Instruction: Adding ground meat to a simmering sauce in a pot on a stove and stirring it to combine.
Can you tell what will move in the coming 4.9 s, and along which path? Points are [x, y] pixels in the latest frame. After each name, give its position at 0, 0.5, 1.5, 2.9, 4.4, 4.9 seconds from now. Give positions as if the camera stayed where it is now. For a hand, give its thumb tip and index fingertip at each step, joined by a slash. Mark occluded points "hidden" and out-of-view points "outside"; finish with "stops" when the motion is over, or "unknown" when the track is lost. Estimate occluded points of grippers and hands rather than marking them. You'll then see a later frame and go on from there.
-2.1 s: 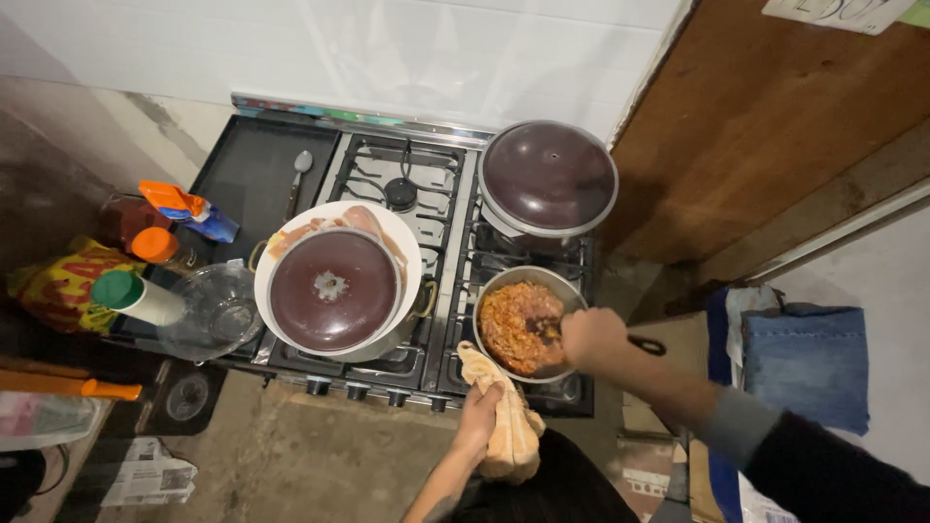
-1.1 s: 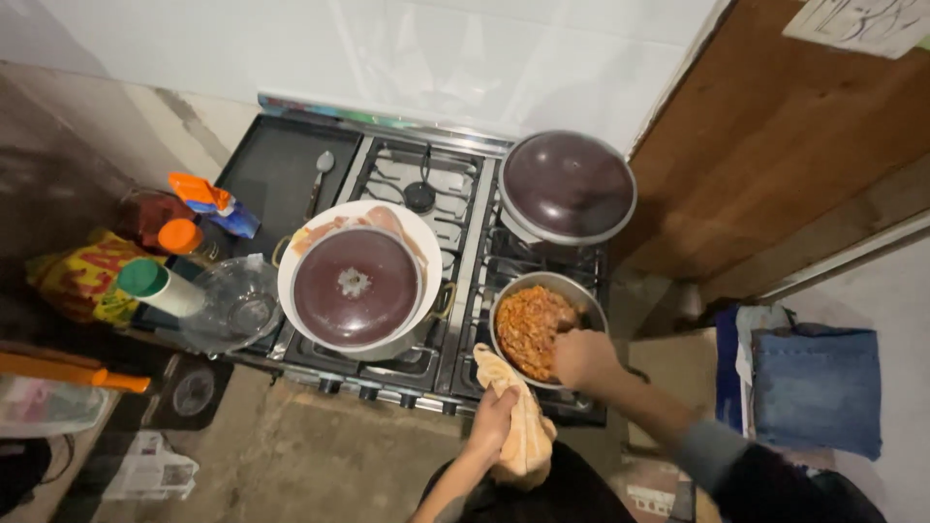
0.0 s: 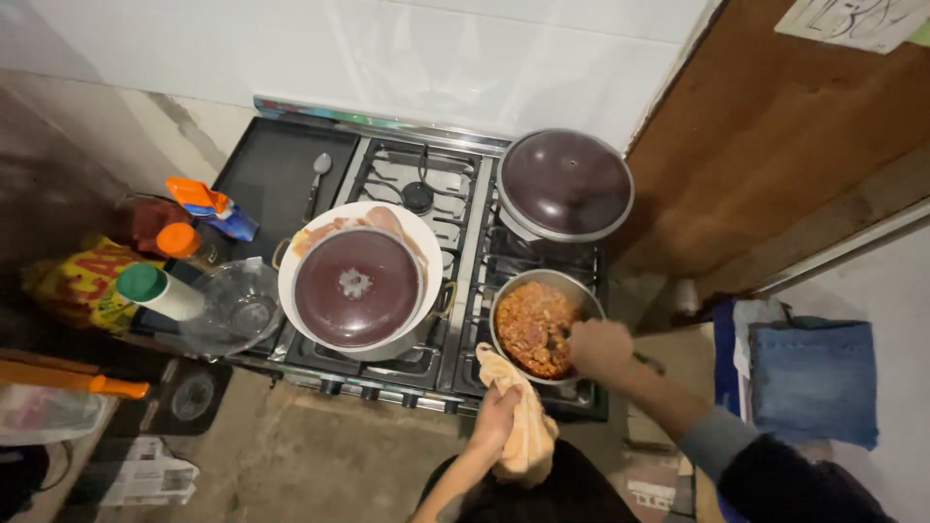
black-handled cooking spoon: [589, 346] [596, 335] [587, 338] [602, 312] [578, 343] [573, 353]
right hand: [564, 338]/[574, 341] [575, 336]/[584, 339] [575, 333]/[579, 336] [594, 321]/[600, 326] [554, 337]/[563, 342] [554, 362]/[567, 357]

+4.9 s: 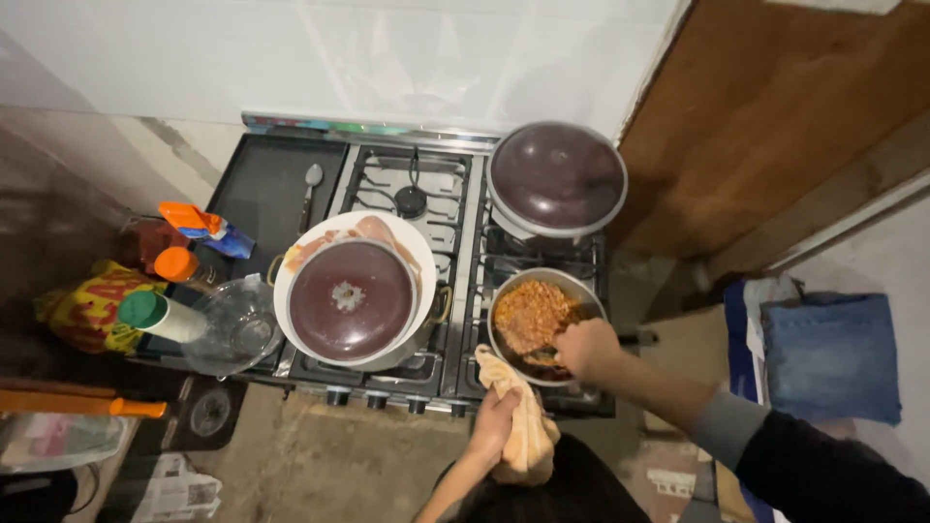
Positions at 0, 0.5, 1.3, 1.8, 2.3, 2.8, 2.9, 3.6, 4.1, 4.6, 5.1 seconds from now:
black-handled cooking spoon: [578, 350] [580, 333] [570, 322] [577, 322] [586, 341] [589, 338] [575, 343] [590, 323] [588, 331] [597, 313] [577, 304]
right hand: [559, 359]/[573, 354] [584, 327]/[585, 328] [576, 336]/[577, 330] [587, 336]/[595, 336] [570, 344]/[575, 345] [572, 355]/[581, 351] [553, 347]/[563, 344] [570, 340]/[574, 339] [569, 334]/[572, 336] [572, 337]/[585, 337] [569, 317]/[589, 322]

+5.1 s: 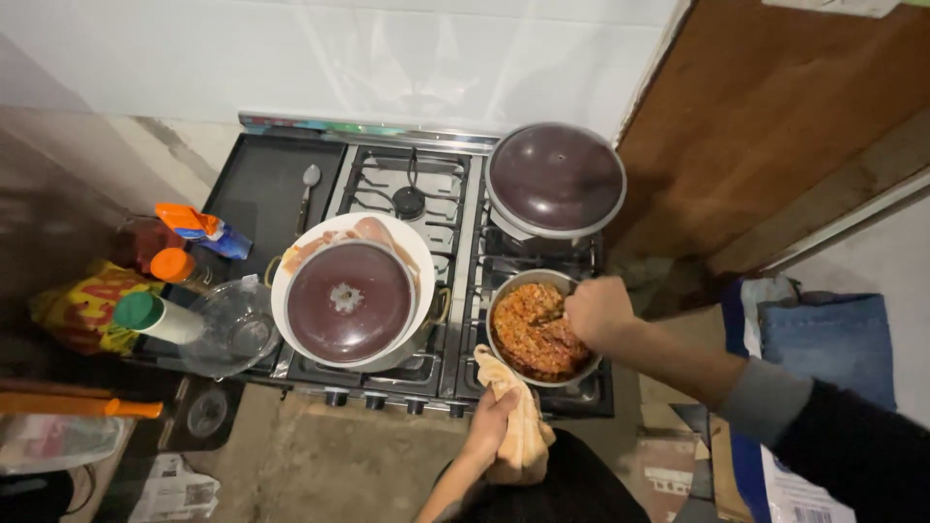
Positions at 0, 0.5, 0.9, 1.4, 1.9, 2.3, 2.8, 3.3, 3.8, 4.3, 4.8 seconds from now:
black-handled cooking spoon: [573, 312] [533, 312] [591, 333] [580, 354] [596, 344] [596, 337] [581, 351] [585, 335] [592, 335] [586, 358] [592, 338]
right hand: [565, 326]/[584, 330] [518, 305]/[522, 293] [593, 321]/[599, 321] [579, 346]/[591, 359] [596, 343]/[621, 366] [604, 359]/[590, 336] [577, 386]/[567, 351] [575, 340]/[583, 335] [586, 345]/[578, 340] [575, 357]/[577, 357] [577, 340]/[582, 345]

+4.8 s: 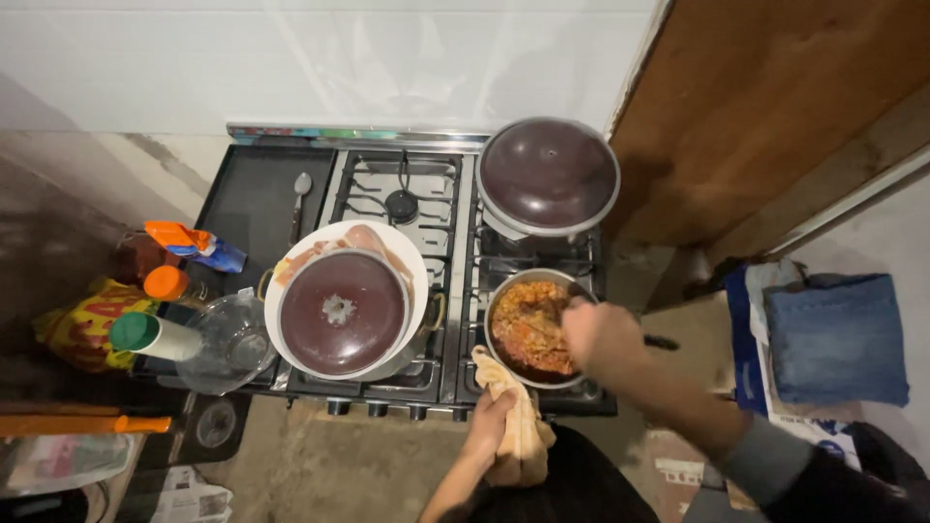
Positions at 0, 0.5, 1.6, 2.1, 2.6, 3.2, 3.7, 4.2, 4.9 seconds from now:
black-handled cooking spoon: [593, 325] [569, 353] [565, 310] [586, 324] [588, 330] [603, 320] [564, 341] [545, 356] [567, 332]
right hand: [577, 329]/[582, 334] [558, 349]/[563, 352] [569, 336]/[574, 339] [580, 323]/[580, 324] [576, 328]/[582, 332] [591, 320]/[595, 323] [560, 347]/[567, 349] [543, 359]/[553, 352] [572, 332]/[577, 333]

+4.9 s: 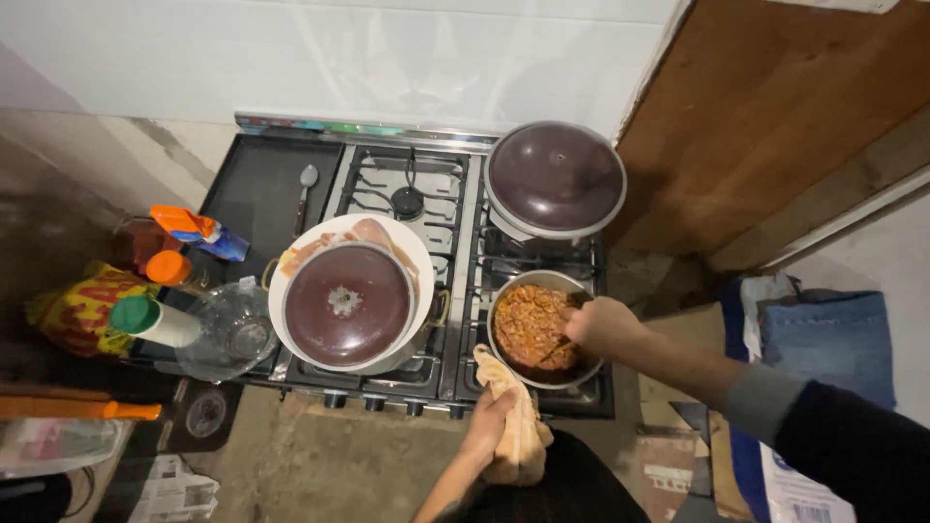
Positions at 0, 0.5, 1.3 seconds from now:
black-handled cooking spoon: [573, 334] [580, 328] [594, 367]
right hand: [578, 334]/[582, 335] [591, 348]/[600, 341] [593, 380]/[596, 361]

